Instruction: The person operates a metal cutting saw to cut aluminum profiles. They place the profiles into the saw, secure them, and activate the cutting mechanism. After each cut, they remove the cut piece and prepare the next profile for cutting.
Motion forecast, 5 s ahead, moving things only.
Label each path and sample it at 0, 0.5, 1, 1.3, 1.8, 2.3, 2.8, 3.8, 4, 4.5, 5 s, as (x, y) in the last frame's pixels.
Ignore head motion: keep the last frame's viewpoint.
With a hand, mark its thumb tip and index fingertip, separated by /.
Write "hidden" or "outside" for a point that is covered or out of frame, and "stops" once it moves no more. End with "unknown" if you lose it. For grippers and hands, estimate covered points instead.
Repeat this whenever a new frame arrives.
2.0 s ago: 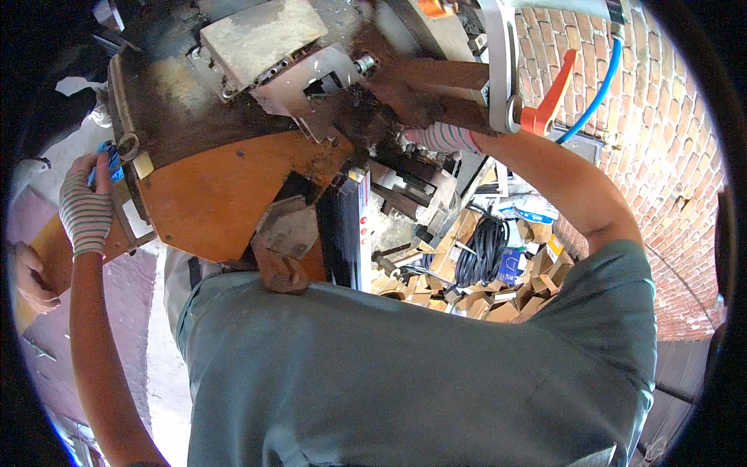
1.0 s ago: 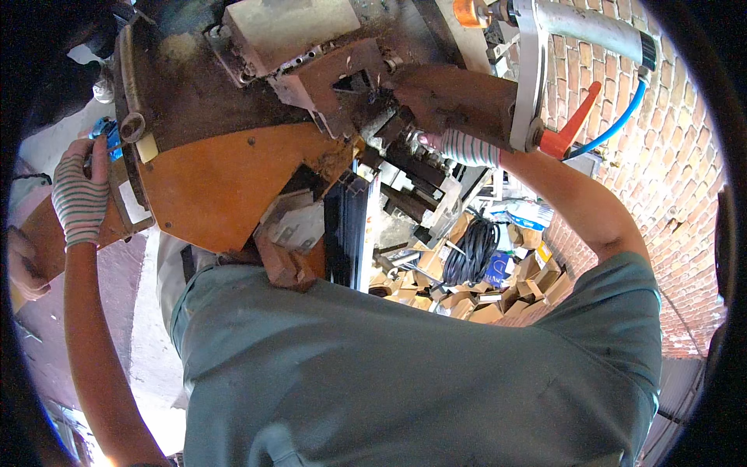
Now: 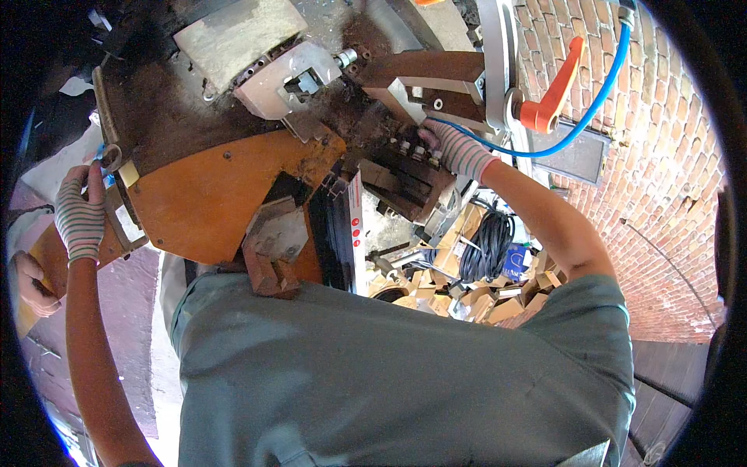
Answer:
L-shaped steel hex key: hidden hidden hidden hidden hidden hidden hidden (172, 201) (177, 174) (187, 198) (187, 198)
black aluminum profile with white film: (342, 239) (342, 239) (342, 239) (342, 239) (342, 239) (342, 239) (342, 239) (342, 239) (342, 239) (345, 257) (316, 240)
left hand: (93, 167)/(90, 169) (92, 167)/(90, 175) (95, 165)/(91, 168) (95, 164)/(90, 168) (98, 159)/(90, 165) (101, 154)/(90, 161) (101, 149)/(92, 154) (105, 144)/(99, 141) (106, 145)/(98, 140) (102, 162)/(100, 150) (362, 187)/(386, 168)
right hand: (419, 117)/(413, 125) (389, 134)/(398, 139) (385, 140)/(406, 133) (381, 137)/(398, 130) (387, 137)/(405, 124) (424, 118)/(425, 113) (424, 257)/(424, 252) (179, 233)/(177, 207) (187, 221)/(186, 184) (339, 291)/(370, 282) (331, 295)/(360, 286)

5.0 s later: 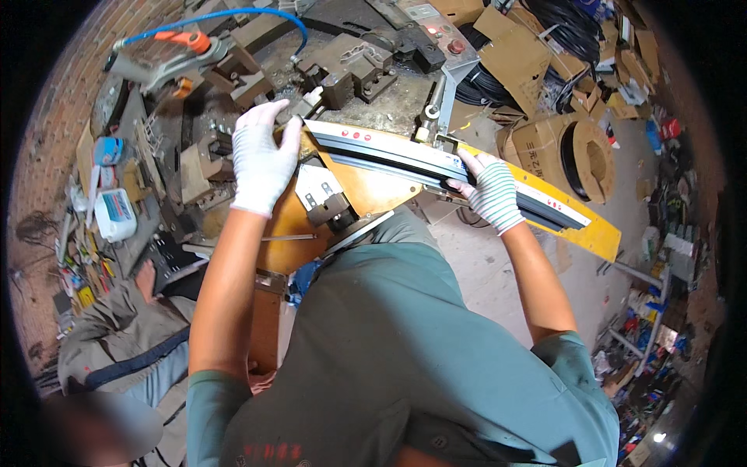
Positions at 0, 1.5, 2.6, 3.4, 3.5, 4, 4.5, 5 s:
black aluminum profile with white film: (453, 170) (449, 179) (466, 173) (480, 141) (484, 139) (501, 129) stops
left hand: (295, 124)/(285, 106) (325, 114)/(307, 106) (269, 114)/(260, 106) (258, 299)/(238, 293) (257, 300)/(237, 294) (252, 307)/(234, 297) stops
right hand: (453, 185)/(462, 153) (462, 192)/(470, 158) (466, 189)/(474, 155) (400, 155)/(395, 112) stops

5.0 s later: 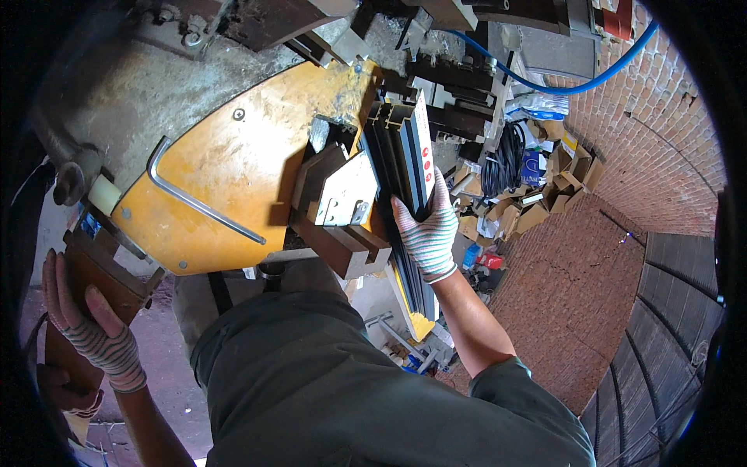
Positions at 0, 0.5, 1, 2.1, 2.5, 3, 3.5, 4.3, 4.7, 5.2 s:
black aluminum profile with white film: (412, 203) (410, 204) (408, 204) (396, 214) (405, 203) (400, 184) (401, 182) (401, 183) (400, 182) (403, 177)
left hand: (80, 286)/(57, 253) (84, 286)/(59, 252) (86, 286)/(61, 248) (400, 97)/(421, 65) (433, 80)/(427, 57) (413, 90)/(408, 57) (417, 93)/(409, 59) (398, 86)/(388, 64) (405, 86)/(400, 60) (408, 94)/(398, 62)
right hand: (396, 201)/(431, 166) (394, 204)/(430, 168) (391, 204)/(429, 170) (376, 190)/(413, 153) (383, 190)/(422, 154) (388, 192)/(426, 158) (388, 191)/(426, 159) (388, 193)/(426, 160) (388, 192)/(426, 161) (391, 187)/(427, 154)

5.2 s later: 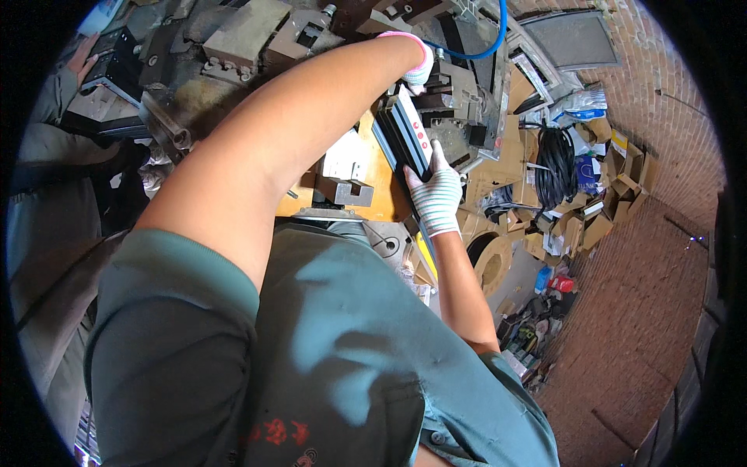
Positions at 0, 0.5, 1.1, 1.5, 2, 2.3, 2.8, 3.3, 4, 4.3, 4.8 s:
black aluminum profile with white film: (417, 163) (416, 165) (416, 166) (416, 165) (416, 166) (415, 164) (416, 169) (417, 181) stops
left hand: (410, 98)/(401, 75) (415, 98)/(403, 77) (415, 96)/(402, 80) (414, 93)/(405, 83) (414, 97)/(403, 79) (412, 98)/(400, 76) (400, 96)/(394, 79) (401, 96)/(389, 76) (399, 94)/(390, 75) (402, 95)/(389, 74) (354, 89)/(361, 62)

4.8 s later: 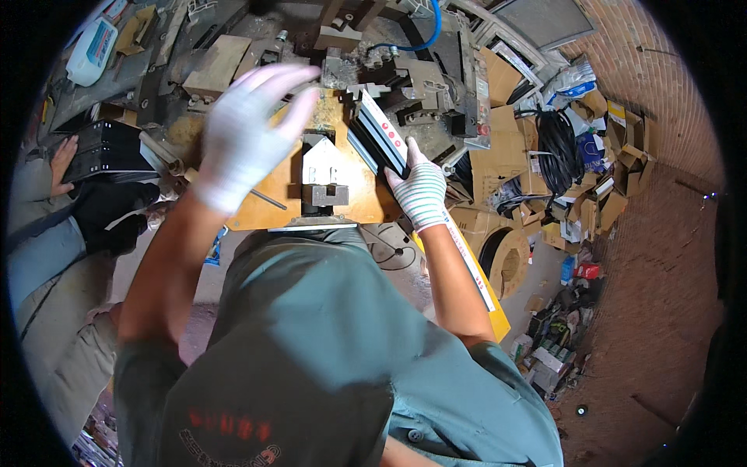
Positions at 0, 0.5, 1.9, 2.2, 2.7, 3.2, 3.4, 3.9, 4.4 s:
black aluminum profile with white film: (404, 175) (414, 189) (412, 173) (413, 178) (407, 175) (392, 173) (391, 180) (415, 210) (418, 212)
left hand: (308, 99)/(309, 74) (162, 295)/(142, 282) (180, 276)/(168, 262) (177, 262)/(167, 246) (191, 234)/(181, 211) (317, 133)/(321, 100) (345, 108)/(348, 74) (352, 113)/(346, 83) (355, 109)/(344, 84)
right hand: (388, 173)/(412, 139) (388, 155)/(409, 127) (394, 146)/(410, 114) (390, 147)/(413, 113) (381, 150)/(403, 115) (386, 181)/(397, 143) (384, 188)/(394, 153) (378, 184)/(390, 151) (379, 184)/(390, 152)

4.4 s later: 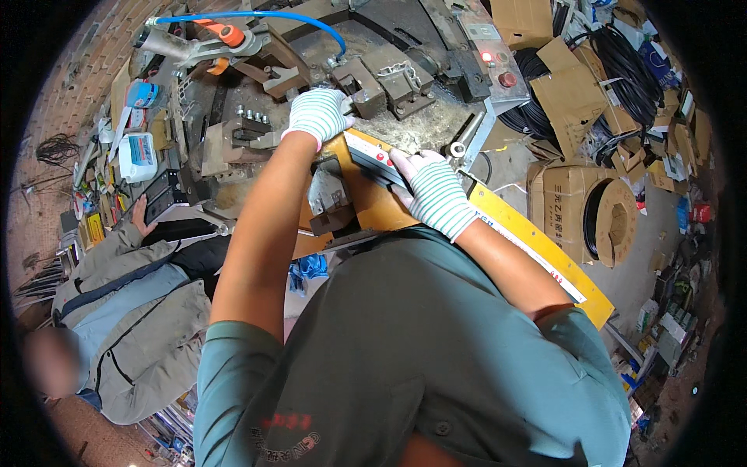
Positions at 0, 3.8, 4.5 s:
black aluminum profile with white film: (449, 204) (407, 167) (410, 175)
left hand: (354, 123)/(337, 103) (253, 270)/(242, 264) (249, 259)/(237, 254)
right hand: (398, 188)/(396, 153) (406, 160)/(391, 120) (363, 100)/(329, 97)

